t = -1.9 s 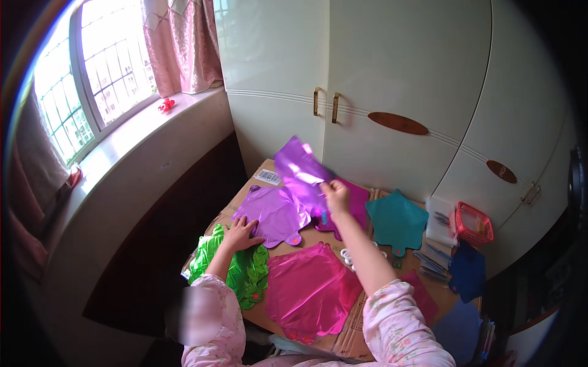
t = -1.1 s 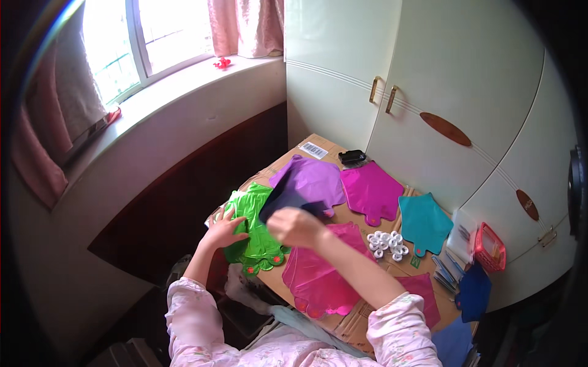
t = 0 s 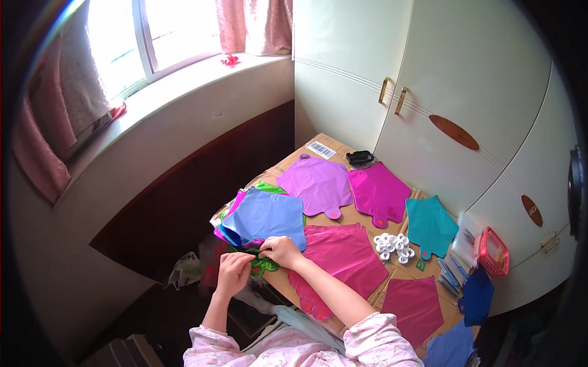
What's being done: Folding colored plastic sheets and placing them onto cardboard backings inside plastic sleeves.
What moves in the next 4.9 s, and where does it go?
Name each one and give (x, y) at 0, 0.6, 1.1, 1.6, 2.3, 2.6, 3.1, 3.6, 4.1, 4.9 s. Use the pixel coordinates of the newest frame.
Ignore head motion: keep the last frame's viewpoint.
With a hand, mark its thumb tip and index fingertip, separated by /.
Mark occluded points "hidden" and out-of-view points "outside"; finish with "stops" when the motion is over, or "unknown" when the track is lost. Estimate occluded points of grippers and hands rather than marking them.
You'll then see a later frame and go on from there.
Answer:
stack of colored foil sheets with blue top: (265, 217) (265, 214) (313, 182) (472, 234) (400, 319) (392, 325) (426, 323) (424, 303) (408, 318) (405, 319)
shiny green foil sheet: (260, 261) (254, 249) (309, 178) hidden hidden hidden (395, 313) (427, 250) hidden hidden
left hand: (248, 261)/(250, 255) (239, 241)/(229, 238) (249, 249)/(233, 225) (346, 290)/(343, 246) (366, 328)/(372, 323) (365, 333)/(375, 327) (385, 320)/(397, 313) (372, 301)/(375, 300) (367, 317)/(376, 309) (387, 346)/(391, 346)
right hand: (261, 253)/(261, 248) (263, 247)/(263, 242) (343, 177)/(341, 174) (456, 280)/(461, 278) (363, 360)/(372, 349) (421, 330)/(436, 313) (440, 322)/(441, 316) (455, 324)/(458, 310) (441, 327)/(452, 308) (426, 287)/(433, 280)

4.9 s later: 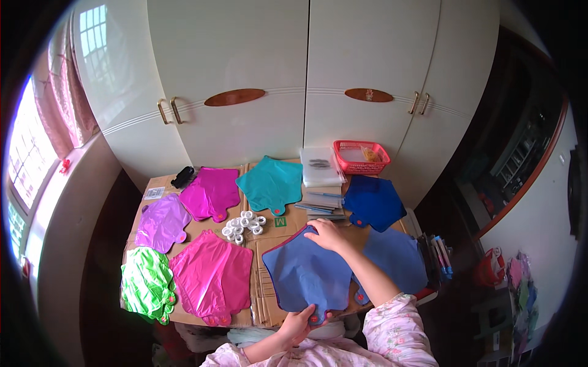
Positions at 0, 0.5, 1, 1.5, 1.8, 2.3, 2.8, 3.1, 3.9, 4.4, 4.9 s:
stack of colored foil sheets with blue top: (309, 272) (306, 281) (303, 292) (306, 291) (302, 292) (301, 290) (298, 274) (296, 268) stops
left hand: (312, 305)/(319, 302) (301, 341)/(308, 343) (311, 325)/(324, 330) (307, 329)/(310, 337) (303, 328)/(308, 337) (299, 321)/(309, 332) (301, 308)/(308, 315) (302, 301)/(309, 308) (305, 295)/(315, 299) (270, 260)/(266, 253) (270, 261)/(261, 258)
right hand: (306, 234)/(309, 223) (309, 252)/(312, 230) (306, 258)/(311, 240) (309, 244)/(312, 234) (303, 240)/(308, 244) (298, 243)/(304, 245) (294, 229)/(298, 230) (293, 224)/(296, 221) (291, 254)/(290, 236) (290, 254)/(287, 235) (290, 256)/(285, 241)

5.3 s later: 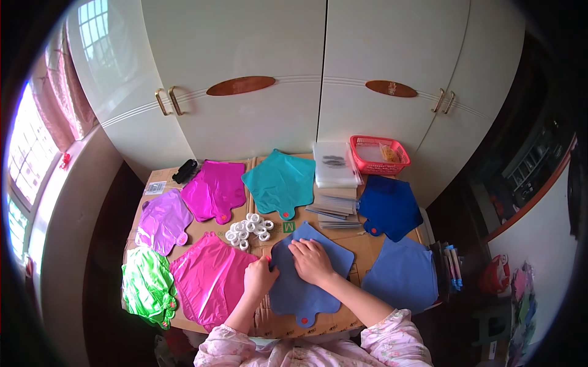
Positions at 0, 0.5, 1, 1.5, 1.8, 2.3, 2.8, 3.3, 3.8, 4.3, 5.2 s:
dark pink foil sheet: hidden hidden (291, 252) (292, 264) (294, 275) (296, 276) (295, 277) (297, 276) (296, 277) (296, 280) (286, 274)
left hand: (276, 268)/(268, 264) (281, 266)/(273, 264) (298, 271)/(293, 266) (301, 271)/(297, 263) (295, 283)/(289, 263) (295, 291)/(295, 255) (296, 291)/(295, 256) (294, 269)/(290, 243) (290, 293)/(291, 253) (290, 316)/(293, 263) (282, 279)/(273, 263)
right hand: (296, 259)/(291, 245) (290, 261)/(288, 241) (293, 264)/(289, 248) (300, 251)/(301, 250) (303, 250)/(304, 249) (306, 252)/(307, 250) (303, 252)/(308, 242) (299, 269)/(300, 261) (298, 273)/(299, 258) (296, 297)/(300, 258) (303, 281)/(295, 274)

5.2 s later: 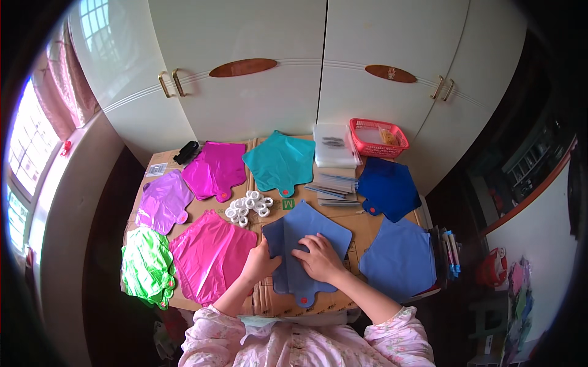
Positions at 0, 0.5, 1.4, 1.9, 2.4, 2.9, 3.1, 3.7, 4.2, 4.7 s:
dark pink foil sheet: (286, 251) (280, 247) (278, 257) (289, 261) (294, 259) stops
left hand: (281, 256)/(273, 241) (286, 260)/(278, 258) (281, 270)/(282, 249) (290, 275)/(287, 244) (295, 277)/(294, 241) (295, 271)/(293, 233) (291, 269)/(293, 228) (289, 273)/(296, 227) (289, 277)/(293, 227) (289, 278)/(291, 228)
right hand: (302, 259)/(294, 252) (298, 265)/(290, 253) (303, 264)/(295, 259) (304, 266)/(302, 261) (303, 255)/(310, 252) (303, 255)/(310, 252) (303, 254)/(311, 252) (301, 258)/(301, 247) (297, 284)/(302, 245) (298, 286)/(300, 246)

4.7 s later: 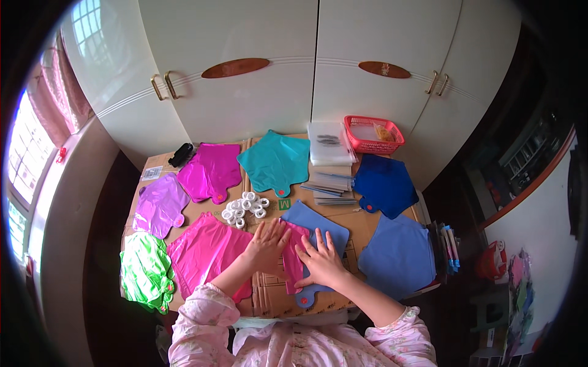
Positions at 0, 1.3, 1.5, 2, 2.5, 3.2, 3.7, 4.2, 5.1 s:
dark pink foil sheet: (293, 258) (299, 261) (299, 262) (303, 245) (303, 246) (301, 248) (301, 249) (302, 248) (304, 253)
left hand: (288, 278)/(288, 228) (298, 285)/(305, 239) (299, 286)/(302, 239) (297, 287)/(298, 243) (295, 260)/(289, 243) (289, 239)/(283, 237) (288, 239)/(283, 236) (290, 237)/(288, 233) (304, 239)/(308, 221)
right hand: (297, 286)/(298, 246) (328, 239)/(337, 226) (325, 255)/(339, 244) (304, 273)/(306, 250) (302, 274)/(302, 256) (300, 276)/(299, 259) stops

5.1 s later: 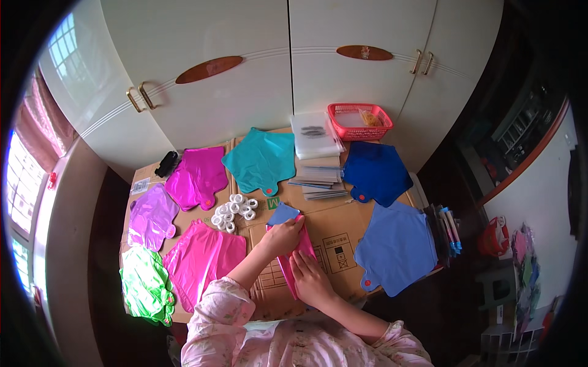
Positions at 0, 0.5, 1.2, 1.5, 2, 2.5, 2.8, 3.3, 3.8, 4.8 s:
left hand: (298, 236)/(300, 217) (300, 254)/(302, 214) (301, 254)/(303, 213) (301, 254)/(302, 213) (304, 241)/(301, 212) (283, 239)/(262, 210) (284, 254)/(261, 223) (287, 262)/(274, 255) (289, 262)/(276, 256) (289, 259)/(279, 255)
right hand: (296, 276)/(293, 257) (312, 237)/(309, 232) (318, 271)/(314, 253) (323, 286)/(318, 267) (310, 280)/(306, 272) (307, 280)/(301, 269) (304, 280)/(298, 268) (301, 280)/(298, 275) (301, 275)/(301, 260) (301, 276)/(304, 259)

